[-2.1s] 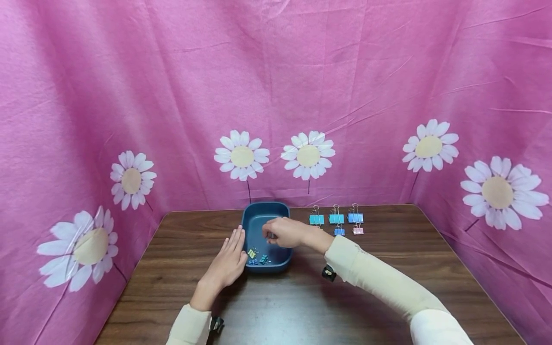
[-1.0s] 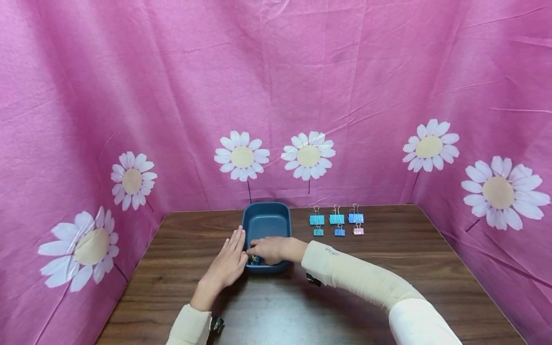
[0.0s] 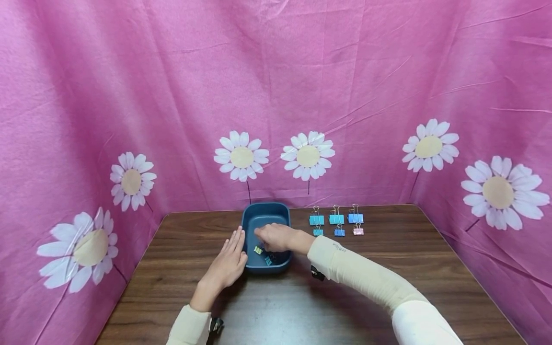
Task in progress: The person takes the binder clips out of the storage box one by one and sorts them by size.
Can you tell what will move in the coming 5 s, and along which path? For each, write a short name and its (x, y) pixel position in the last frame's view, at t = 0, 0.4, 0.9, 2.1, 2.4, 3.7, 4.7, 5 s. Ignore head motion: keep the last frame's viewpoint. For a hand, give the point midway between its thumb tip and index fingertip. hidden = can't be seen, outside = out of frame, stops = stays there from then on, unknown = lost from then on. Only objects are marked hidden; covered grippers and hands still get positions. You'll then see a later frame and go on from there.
small blue binder clip: (261, 243) (262, 241) (266, 236) (285, 222) (297, 223) (319, 243) stops
right hand: (267, 247) (265, 243) (271, 242) (293, 222) (305, 223) (328, 244) stops

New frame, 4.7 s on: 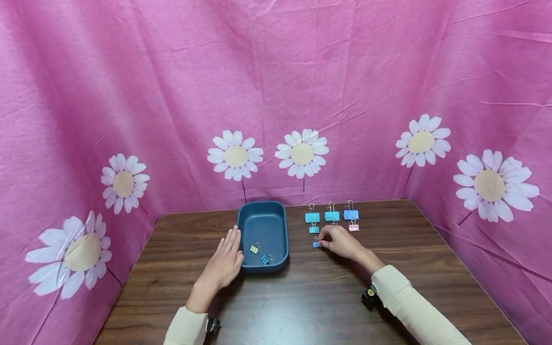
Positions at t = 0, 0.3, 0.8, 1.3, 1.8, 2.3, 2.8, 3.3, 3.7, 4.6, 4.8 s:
right hand: (325, 245) (325, 245) (324, 235) (306, 222) (284, 224) (266, 236) (256, 246) (263, 259) (265, 255) (266, 246) (266, 243)

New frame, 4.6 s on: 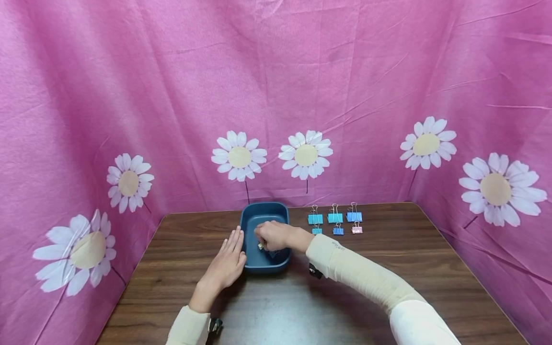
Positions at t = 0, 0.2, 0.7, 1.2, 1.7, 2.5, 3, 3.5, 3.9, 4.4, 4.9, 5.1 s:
small yellow binder clip: (260, 246) (261, 244) (267, 239) (276, 232) (294, 225) (318, 224) (332, 231) (338, 240) stops
right hand: (268, 246) (269, 244) (272, 239) (280, 232) (300, 224) (326, 223) (339, 230) (347, 239) (349, 241) (349, 236) (334, 225) (322, 224)

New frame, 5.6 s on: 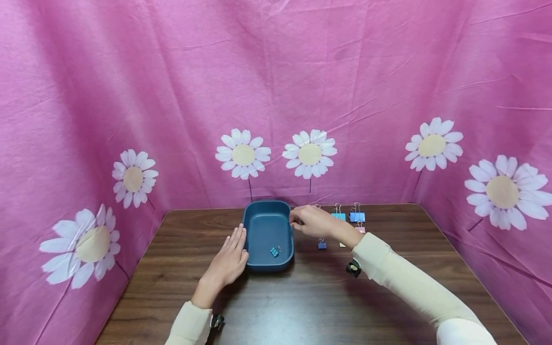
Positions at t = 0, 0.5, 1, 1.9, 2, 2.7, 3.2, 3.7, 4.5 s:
small teal binder clip: (274, 252) (274, 252) (273, 250) (272, 248) (272, 248) (272, 247) (275, 240) (286, 234) (312, 229)
right hand: (296, 227) (278, 244) (277, 253) (277, 253) (277, 252) (276, 248) (281, 240) (292, 234) (320, 230)

